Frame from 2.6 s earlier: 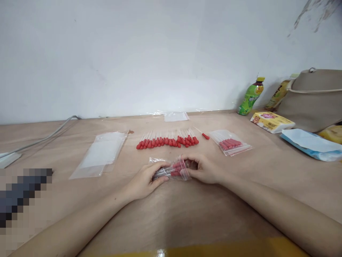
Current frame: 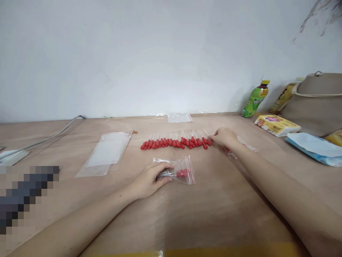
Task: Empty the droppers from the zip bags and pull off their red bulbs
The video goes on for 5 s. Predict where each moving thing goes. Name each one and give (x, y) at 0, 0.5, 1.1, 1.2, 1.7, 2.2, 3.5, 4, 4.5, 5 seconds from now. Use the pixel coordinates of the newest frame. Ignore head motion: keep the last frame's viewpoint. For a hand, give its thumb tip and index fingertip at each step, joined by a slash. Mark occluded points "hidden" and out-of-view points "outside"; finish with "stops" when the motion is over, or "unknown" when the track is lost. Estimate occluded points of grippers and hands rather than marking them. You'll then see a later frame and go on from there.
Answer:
clear zip bag: (174, 170) (174, 170) (175, 170) (176, 169) (173, 165) (174, 165) (167, 179) (108, 147) (109, 151) (109, 151)
clear zip bag: (239, 144) (239, 144) (239, 144) (239, 144) (239, 144) (239, 144) (239, 144) (232, 144) (222, 153) (189, 180)
bunch of red-bulb droppers: (176, 173) (177, 174) (182, 172) (186, 169) (218, 121) (205, 138) (201, 138) (201, 138) (201, 138) hidden
left hand: (171, 178)/(174, 168) (171, 178)/(176, 167) (171, 182)/(179, 164) (171, 182)/(179, 164) (173, 190)/(183, 175) (174, 192)/(183, 174) (164, 172)/(157, 173) (109, 143)/(99, 134) (111, 138)/(99, 130) (168, 184)/(173, 163)
right hand: (210, 137)/(214, 140) (191, 169)/(189, 168) (191, 176)/(189, 170) (193, 173)/(192, 167) (224, 124)/(221, 118) (209, 142)/(200, 139) (208, 141)/(207, 141) (231, 142)/(239, 139) unknown

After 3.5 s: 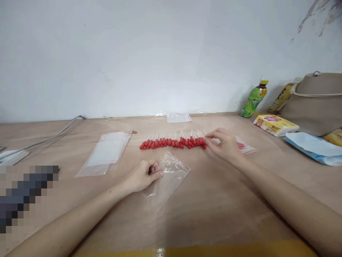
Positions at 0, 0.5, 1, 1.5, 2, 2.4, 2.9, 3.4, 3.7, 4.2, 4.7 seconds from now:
clear zip bag: (166, 178) (107, 147) (108, 151) stops
clear zip bag: (240, 146) (230, 144) (215, 155) (183, 178) (178, 183) (178, 183) (172, 180) (174, 185) stops
left hand: (163, 172)/(156, 173) (108, 143)/(99, 134) (111, 139)/(99, 130) (167, 183)/(171, 163) (168, 189)/(174, 172) (169, 188)/(173, 173) (171, 175)/(170, 169) (186, 167)/(192, 167) (187, 167)/(192, 169) (187, 167)/(189, 170) (189, 169)/(188, 171)
right hand: (206, 141)/(206, 141) (230, 142)/(237, 140) unknown

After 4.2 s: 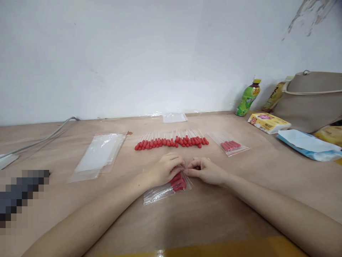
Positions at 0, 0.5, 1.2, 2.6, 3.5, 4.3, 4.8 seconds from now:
clear zip bag: (168, 186) (168, 186) (169, 187) (168, 189) (166, 173) (167, 170) (169, 171)
left hand: (182, 167)/(184, 170) (184, 168)/(183, 170) (183, 169)/(182, 170) (184, 171)/(182, 173) (175, 160)/(177, 162) (165, 183)/(170, 163) (166, 181)/(171, 166)
right hand: (185, 172)/(185, 176) (186, 170)/(192, 177) (188, 168)/(189, 176) (184, 172)/(185, 177) (188, 167)/(187, 163) (185, 168)/(178, 169) (180, 179)/(176, 167)

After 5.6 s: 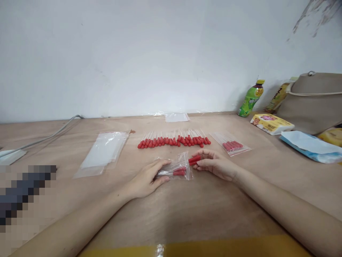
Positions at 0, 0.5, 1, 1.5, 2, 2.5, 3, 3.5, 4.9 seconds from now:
clear zip bag: (172, 168) (173, 168) (172, 168) (173, 168) (173, 167) (173, 168) (172, 168) (163, 169) (160, 173)
bunch of red-bulb droppers: (188, 162) (210, 130) (181, 133) (183, 135) (186, 136) (186, 136) (186, 136) (186, 136) hidden
bunch of red-bulb droppers: (173, 172) (173, 171) (173, 172) (173, 171) (173, 171) (174, 172) (181, 169) (201, 153) (203, 138)
right hand: (196, 163)/(194, 157) (217, 130)/(214, 126) (178, 138)/(176, 137) (183, 132)/(179, 131) (188, 139)/(186, 138) (185, 174)/(183, 170) (188, 172)/(189, 168) (211, 144)/(206, 142) (231, 140)/(240, 138)

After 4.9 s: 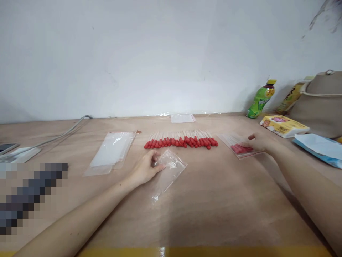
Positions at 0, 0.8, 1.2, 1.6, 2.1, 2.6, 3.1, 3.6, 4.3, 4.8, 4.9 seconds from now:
clear zip bag: (167, 173) (99, 158) (95, 162) stops
clear zip bag: (239, 146) (190, 176) (176, 175) (175, 173) (173, 173) (172, 177) stops
left hand: (165, 165)/(160, 158) (113, 140)/(100, 133) (172, 175)/(179, 163) (172, 179)/(182, 168) (173, 179)/(181, 168) (182, 168)/(188, 167) (185, 167)/(187, 168) (184, 166)/(186, 169) (186, 165)/(190, 166) (184, 163)/(189, 157) (184, 163)/(189, 157)
right hand: (239, 142)/(249, 140) (196, 168)/(194, 162) (179, 160)/(178, 156) (198, 172)/(198, 172) (192, 172)/(191, 172) (192, 172)/(191, 174) (192, 173)/(190, 175) (193, 172)/(192, 175) (194, 175)/(194, 179) (188, 170)/(191, 160) (188, 171)/(192, 160)

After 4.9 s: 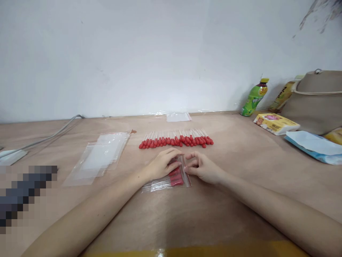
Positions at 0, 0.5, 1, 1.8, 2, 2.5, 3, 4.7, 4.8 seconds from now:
clear zip bag: (167, 176) (167, 177) (164, 176) (164, 178) (164, 178) (163, 176) (162, 177) (171, 167) (172, 166)
left hand: (179, 163)/(184, 156) (180, 164)/(184, 164) (179, 163)/(180, 166) (180, 167)/(177, 170) (179, 167)/(178, 170) (177, 166)/(179, 165) (179, 167)/(180, 169) (163, 177)/(166, 156) (163, 175)/(166, 156)
right hand: (183, 171)/(187, 160) (184, 170)/(189, 158) (186, 170)/(183, 169) stops

